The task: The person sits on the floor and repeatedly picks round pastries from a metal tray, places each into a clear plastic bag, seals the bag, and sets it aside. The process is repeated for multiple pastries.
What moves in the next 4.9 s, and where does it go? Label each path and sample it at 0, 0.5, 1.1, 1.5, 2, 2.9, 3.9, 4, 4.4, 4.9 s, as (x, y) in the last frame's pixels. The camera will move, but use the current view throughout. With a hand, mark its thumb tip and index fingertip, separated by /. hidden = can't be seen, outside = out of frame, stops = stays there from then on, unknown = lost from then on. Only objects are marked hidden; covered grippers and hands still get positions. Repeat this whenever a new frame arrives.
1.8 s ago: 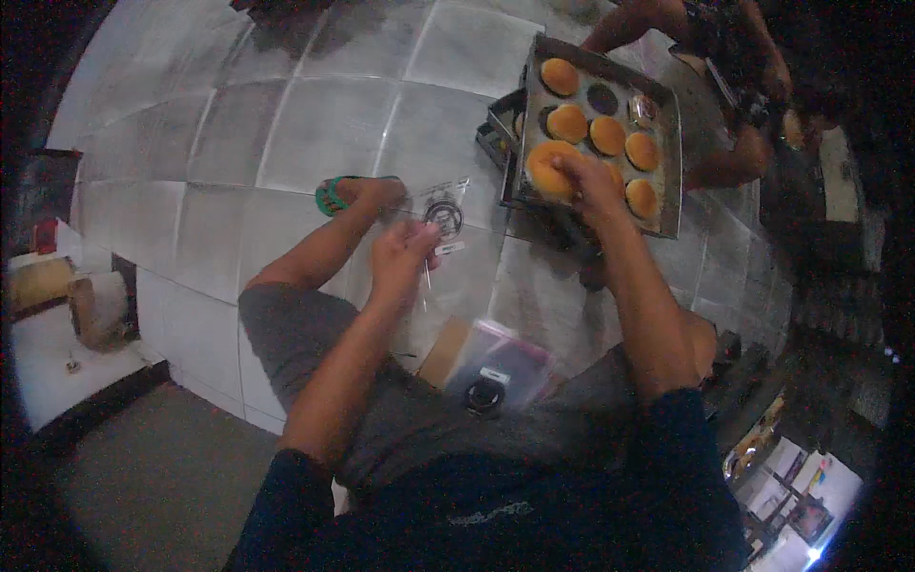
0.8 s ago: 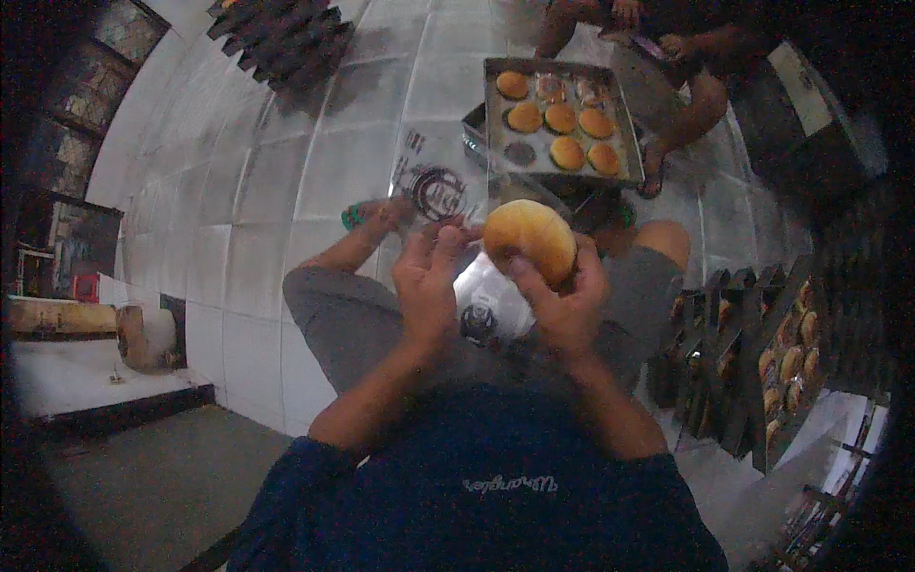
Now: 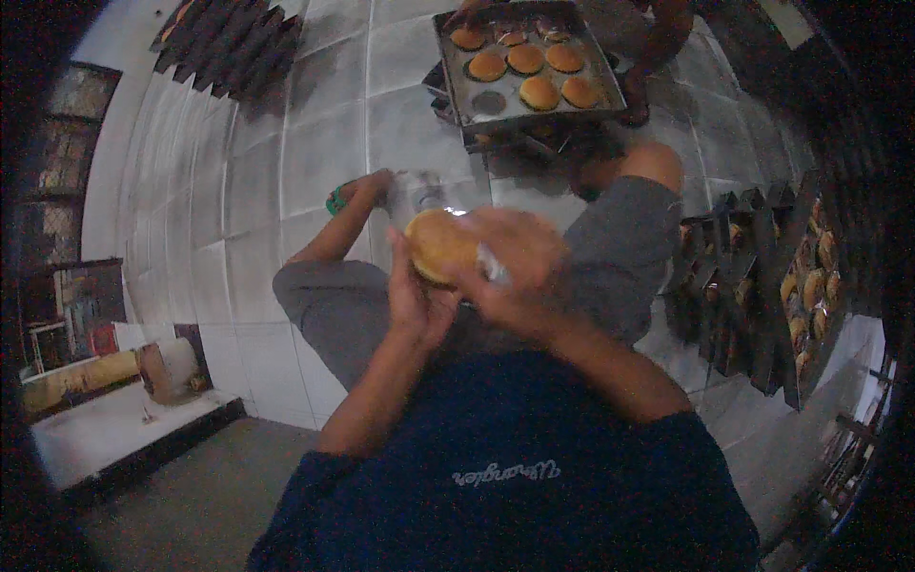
round golden bun: (440, 247) (472, 229) (499, 224) (509, 214) (512, 204) (570, 293) (583, 225) (576, 261) (564, 289) (496, 96)
clear plastic bag with logo: (433, 222) (469, 239) (497, 229) (510, 226) (513, 205) (570, 281) (582, 220) (574, 260) (565, 287) (495, 93)
left hand: (401, 234)/(445, 223) (404, 264)/(458, 271) (427, 202)/(510, 178) (447, 172)/(536, 176) (454, 163)/(540, 169) (567, 241)/(565, 246) (541, 195)/(537, 202) (528, 253)/(525, 260) (546, 293)/(538, 282) (463, 273)/(468, 250)
right hand: (448, 262)/(454, 217) (491, 238)/(503, 233) (463, 326)/(470, 312) (543, 353)/(552, 331) (536, 406)/(523, 380) (657, 239)/(634, 238) (662, 248)/(662, 257) (640, 297)/(642, 303) (645, 297)/(644, 283) (523, 116)/(512, 80)

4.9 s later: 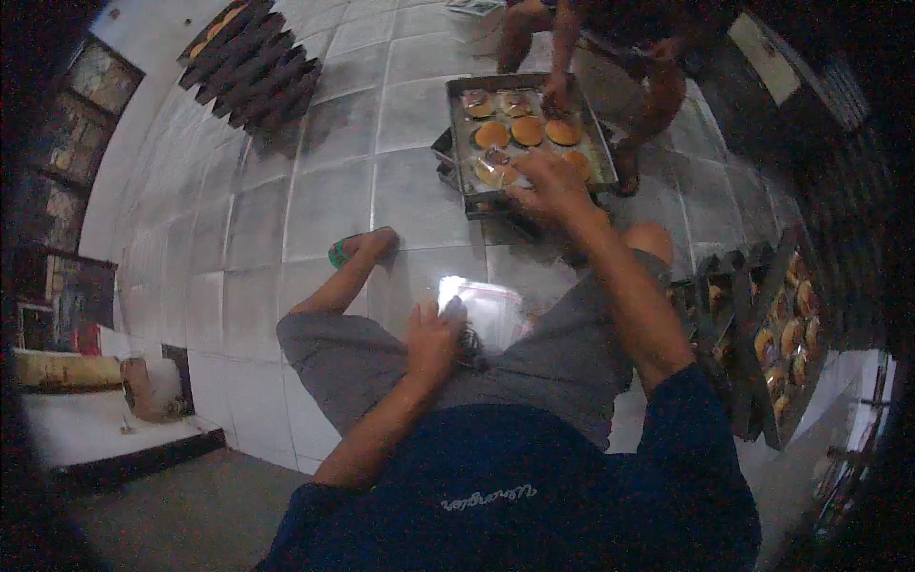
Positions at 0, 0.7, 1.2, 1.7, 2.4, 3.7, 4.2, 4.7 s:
round golden bun: (535, 165) (535, 165) (535, 165) (535, 165) (526, 167) (441, 316) (481, 292) (507, 295)
clear plastic bag with logo: (480, 315) (473, 335) (472, 324) (408, 244) (404, 262) (435, 291) (477, 295) (507, 306)
left hand: (456, 333)/(462, 312) (463, 352)/(445, 311) (469, 357)/(463, 345) (411, 259)/(413, 262) (403, 249)/(408, 256) (427, 319)/(446, 305) (461, 317)/(462, 328) (451, 256)/(526, 265)
right hand: (520, 192)/(513, 159) (487, 349)/(493, 306) (485, 339)/(490, 315) (470, 289)/(477, 287) (515, 169)/(527, 167) (451, 311)/(459, 282) (493, 282)/(502, 279) (562, 303)/(565, 291)

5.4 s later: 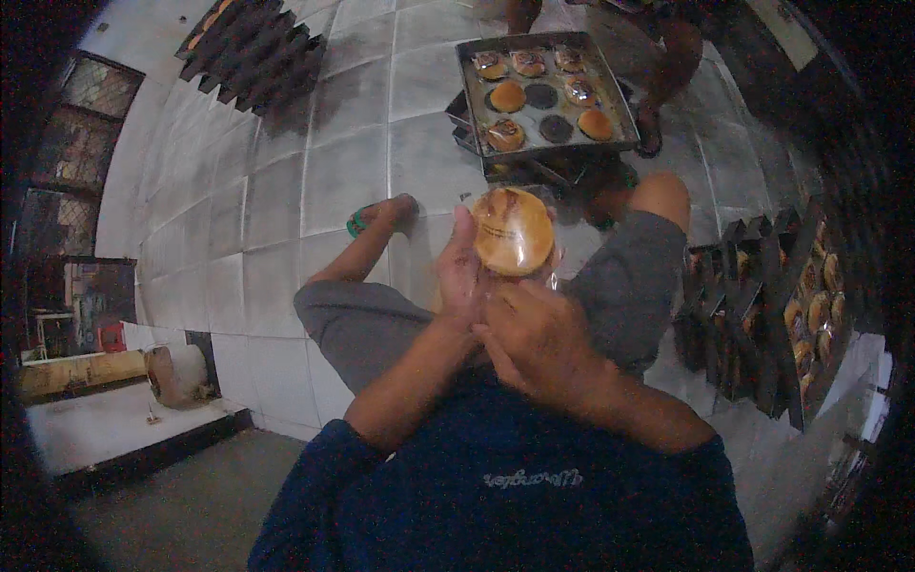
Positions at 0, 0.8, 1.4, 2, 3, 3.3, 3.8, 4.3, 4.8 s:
round golden bun: (510, 232) (603, 292) (604, 290) (579, 258) (541, 123) stops
round golden bun: (596, 126) (596, 126) (596, 126) (596, 126) (596, 126) (596, 126) (588, 134) (467, 220) (497, 216)
clear plastic bag with logo: (510, 239) (600, 276) (599, 291) (576, 259) (541, 120) stops
clear plastic bag with logo: (493, 287) (493, 287) (493, 287) (493, 287) (471, 241) (396, 242) (441, 222) (427, 187) (441, 213)
left hand: (449, 207)/(518, 197) (601, 241)/(599, 246) (558, 289)/(555, 296) (551, 282)/(548, 271) (496, 254)/(512, 259) (409, 229)/(417, 243) (438, 216)/(441, 235) (417, 209)/(438, 213) (469, 250)/(440, 210)
right hand: (482, 346)/(489, 321) (651, 270)/(648, 264) (650, 321)/(650, 326) (590, 261)/(603, 226) (519, 244)/(521, 253) (544, 145)/(548, 153) (587, 125)/(596, 131) (467, 230)/(490, 187) (498, 243)/(495, 220)

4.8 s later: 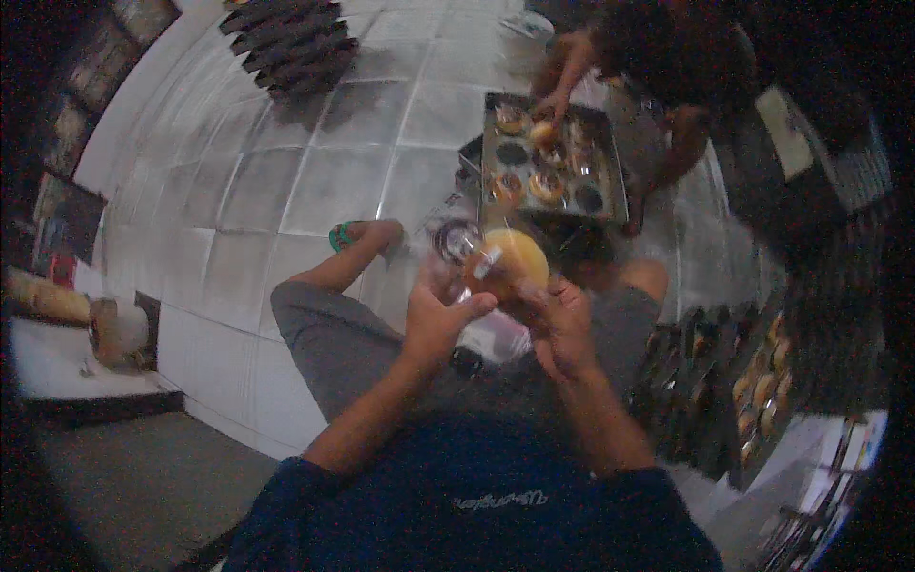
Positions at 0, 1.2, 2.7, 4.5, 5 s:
round golden bun: (510, 265) (505, 300) (519, 293) (572, 357) (594, 192)
clear plastic bag with logo: (465, 250) (490, 310) (520, 300) (572, 355) (594, 190)
left hand: (480, 290)/(455, 246) (426, 299)/(465, 331) (511, 255)/(543, 271) (560, 360)/(552, 352) (334, 297)/(318, 274)
right hand: (510, 290)/(507, 268) (512, 337)/(521, 326) (494, 399)/(503, 387) (621, 368)/(621, 358) (547, 222)/(562, 212)

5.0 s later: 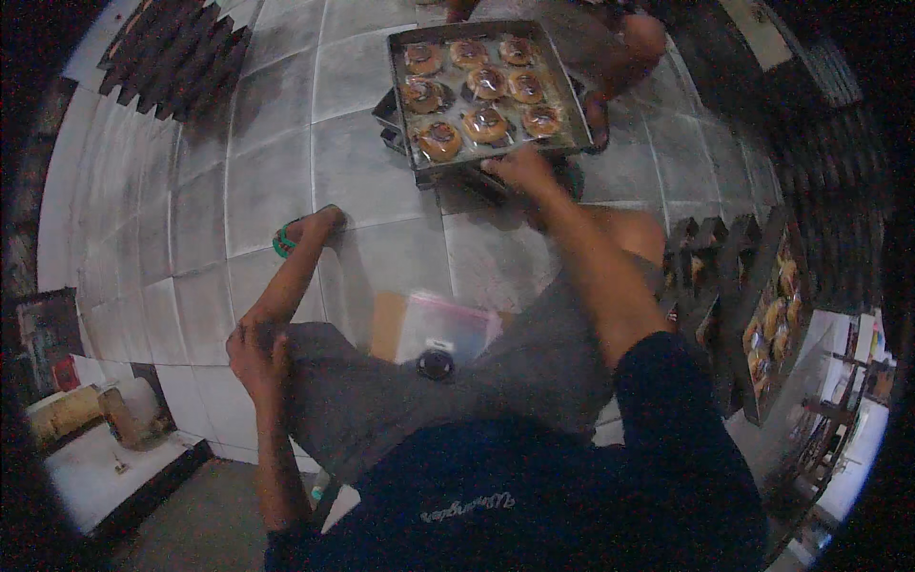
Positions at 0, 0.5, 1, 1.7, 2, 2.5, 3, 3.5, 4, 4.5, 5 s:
round golden bun: (439, 140) (463, 141) (646, 308) (778, 381) (782, 388) (790, 402) (799, 421) (799, 421) hidden hidden hidden
round golden bun: (485, 124) (509, 119) (670, 202) (797, 358) (801, 368) (810, 391) (810, 391) (810, 391) hidden hidden hidden
round golden bun: (539, 120) (571, 112) (719, 146) (816, 359) (818, 373) (818, 373) (818, 373) (818, 373) hidden hidden hidden
clear plastic bag with logo: (439, 137) (463, 138) (649, 304) (780, 380) (784, 387) (791, 401) (800, 420) (800, 420) hidden hidden hidden
clear plastic bag with logo: (485, 122) (508, 115) (681, 204) (800, 358) (803, 368) (811, 391) (811, 391) (811, 391) hidden hidden hidden
clear plastic bag with logo: (539, 117) (572, 109) (722, 143) (816, 358) (819, 371) (819, 371) (819, 371) (819, 371) hidden hidden hidden
clear plastic bag with logo: (445, 339) (445, 339) (445, 339) (445, 339) (445, 339) (445, 339) (445, 339) (445, 339) (419, 331) (317, 237) (345, 268)
square metal baking tray: (486, 92) (499, 85) (584, 114) (792, 301) (801, 321) (794, 321) stops
left hand: (281, 334)/(257, 317) (291, 317)/(269, 310) (291, 323)/(266, 312) (376, 328)/(378, 323) (393, 323)/(401, 304) (414, 334)/(425, 313) (409, 329)/(413, 319) (420, 332)/(429, 315) (420, 393)/(401, 363) (335, 257)/(335, 255) (340, 249)/(339, 260)
right hand: (491, 168)/(507, 151) (515, 139)/(507, 149) (703, 267)/(692, 265) (799, 386)/(789, 374) (791, 349)/(798, 348) (764, 344)/(775, 344) (672, 276)/(697, 266) (706, 274)/(706, 284) (422, 324)/(427, 306) (396, 287)/(397, 273) (489, 167)/(509, 159)

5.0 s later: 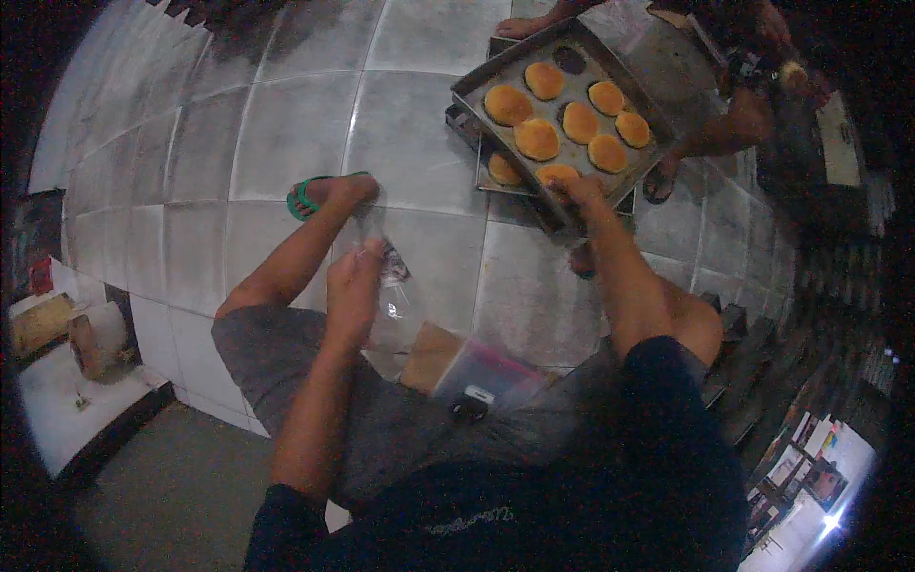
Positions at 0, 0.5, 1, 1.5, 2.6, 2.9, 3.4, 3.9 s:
round golden bun: (558, 179) (558, 326) (564, 417) (464, 437) (549, 460) (556, 489) (592, 483) (618, 430)
clear plastic bag with logo: (387, 279) (392, 251) (480, 340) (448, 378) (517, 421) (530, 468) (567, 444) (618, 400)
left hand: (388, 256)/(382, 267) (384, 247)/(400, 266) (461, 363)/(466, 339) (401, 383)/(454, 338) (457, 399)/(560, 374) (416, 435)/(574, 392) (509, 420)/(622, 406) (623, 373)/(609, 362)
right hand: (554, 185)/(573, 182) (572, 320)/(571, 284) (552, 412)/(564, 370) (498, 438)/(523, 401) outside (495, 548)/(500, 534) (590, 541)/(603, 521) (654, 408)/(648, 398)

